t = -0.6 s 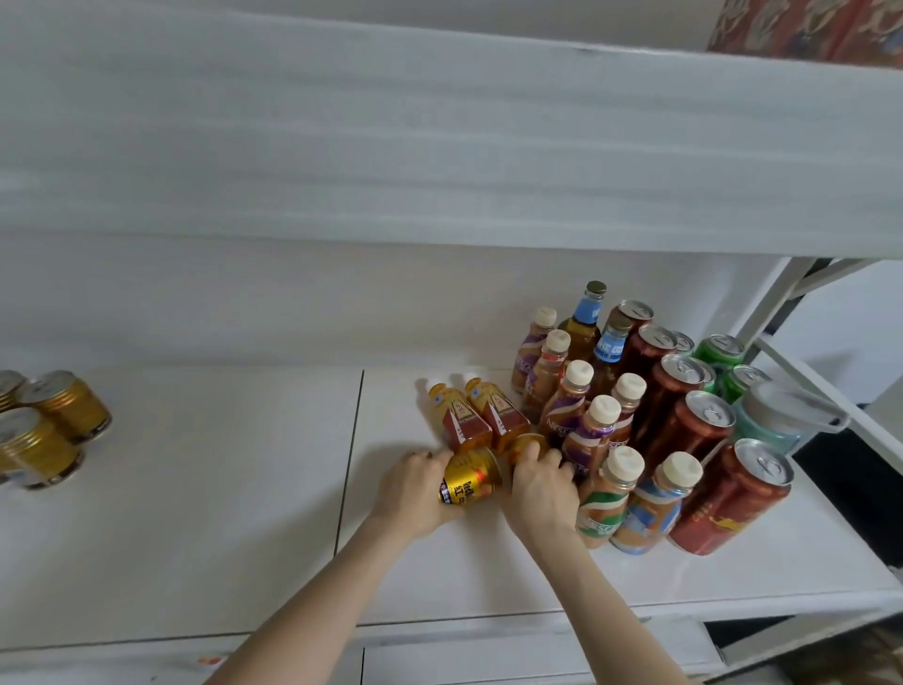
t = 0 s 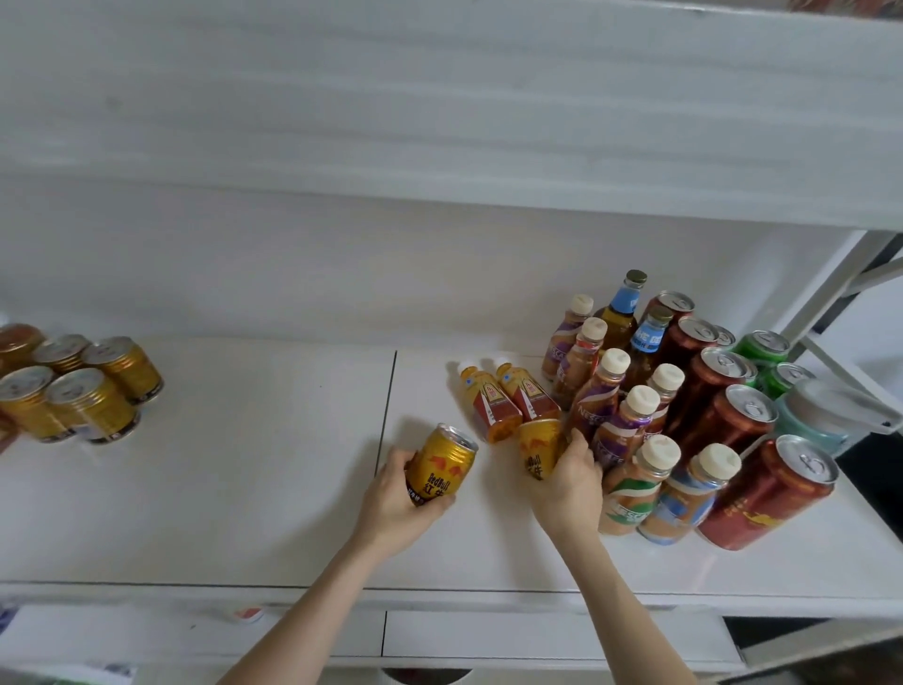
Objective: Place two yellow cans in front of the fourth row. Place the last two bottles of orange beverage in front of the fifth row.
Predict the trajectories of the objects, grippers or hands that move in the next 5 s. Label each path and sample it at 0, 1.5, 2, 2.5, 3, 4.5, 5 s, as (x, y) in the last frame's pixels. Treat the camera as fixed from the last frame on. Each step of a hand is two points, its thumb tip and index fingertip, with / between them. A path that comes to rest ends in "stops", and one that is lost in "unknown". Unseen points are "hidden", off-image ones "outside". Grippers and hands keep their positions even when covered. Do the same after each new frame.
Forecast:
yellow drink can: (440, 465) (317, 526) (161, 525) outside outside outside outside
yellow drink can: (540, 446) (400, 510) (241, 502) (65, 505) (53, 463) (63, 448) (63, 448)
left hand: (454, 497)/(422, 462) (330, 574)/(309, 511) (171, 571)/(158, 512) outside outside outside (144, 528)/(146, 463)
right hand: (527, 467)/(575, 430) (364, 542)/(413, 492) (197, 536)/(249, 484) (5, 538)/(74, 486) outside/(67, 444) (39, 520)/(100, 453) (201, 516)/(261, 452)

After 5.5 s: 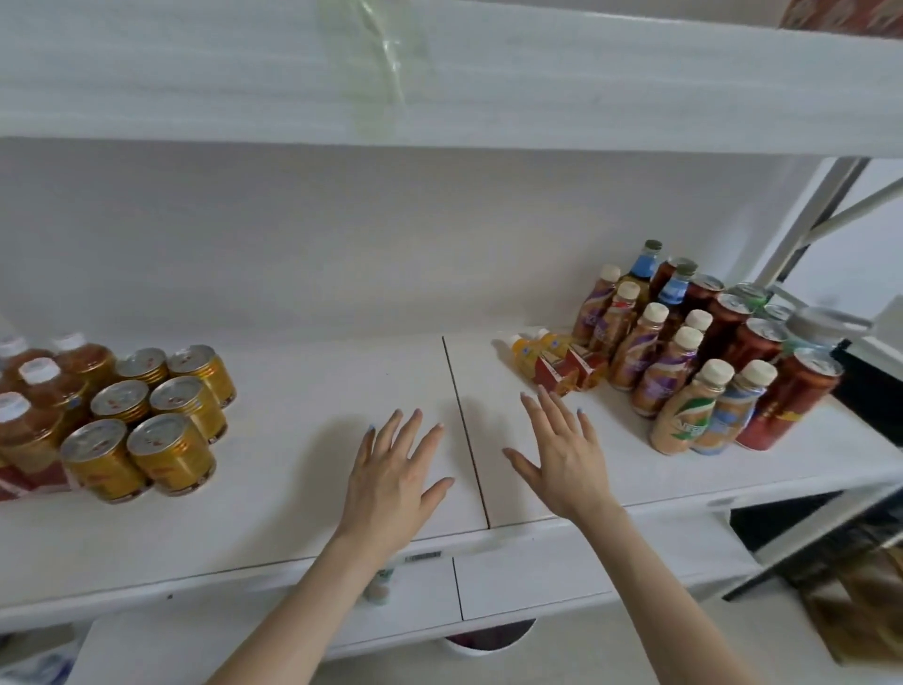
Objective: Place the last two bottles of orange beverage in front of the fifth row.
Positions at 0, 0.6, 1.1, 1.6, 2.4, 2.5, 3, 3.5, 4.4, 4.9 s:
orange beverage bottle with white cap: (540, 364) (540, 364) (545, 372) (546, 364) (549, 402) (549, 403) (511, 429) (397, 474) (69, 542) outside
orange beverage bottle with white cap: (574, 359) (574, 359) (568, 353) (575, 349) (587, 397) (588, 397) (564, 425) (466, 457) (147, 528) (15, 519)
left hand: (447, 479)/(434, 431) (563, 404)/(533, 375) (552, 359)/(534, 369) (559, 375)/(542, 367) (568, 424)/(540, 387) (566, 428)/(544, 389) (525, 455)/(500, 412) (401, 509)/(388, 456) (65, 579)/(44, 510) outside
right hand: (506, 444)/(528, 394) (586, 377)/(591, 347) (574, 353)/(576, 344) (580, 364)/(590, 343) (584, 420)/(591, 384) (583, 420)/(592, 384) (560, 453)/(569, 411) (453, 489)/(470, 439) (110, 570)/(159, 500) outside/(14, 493)

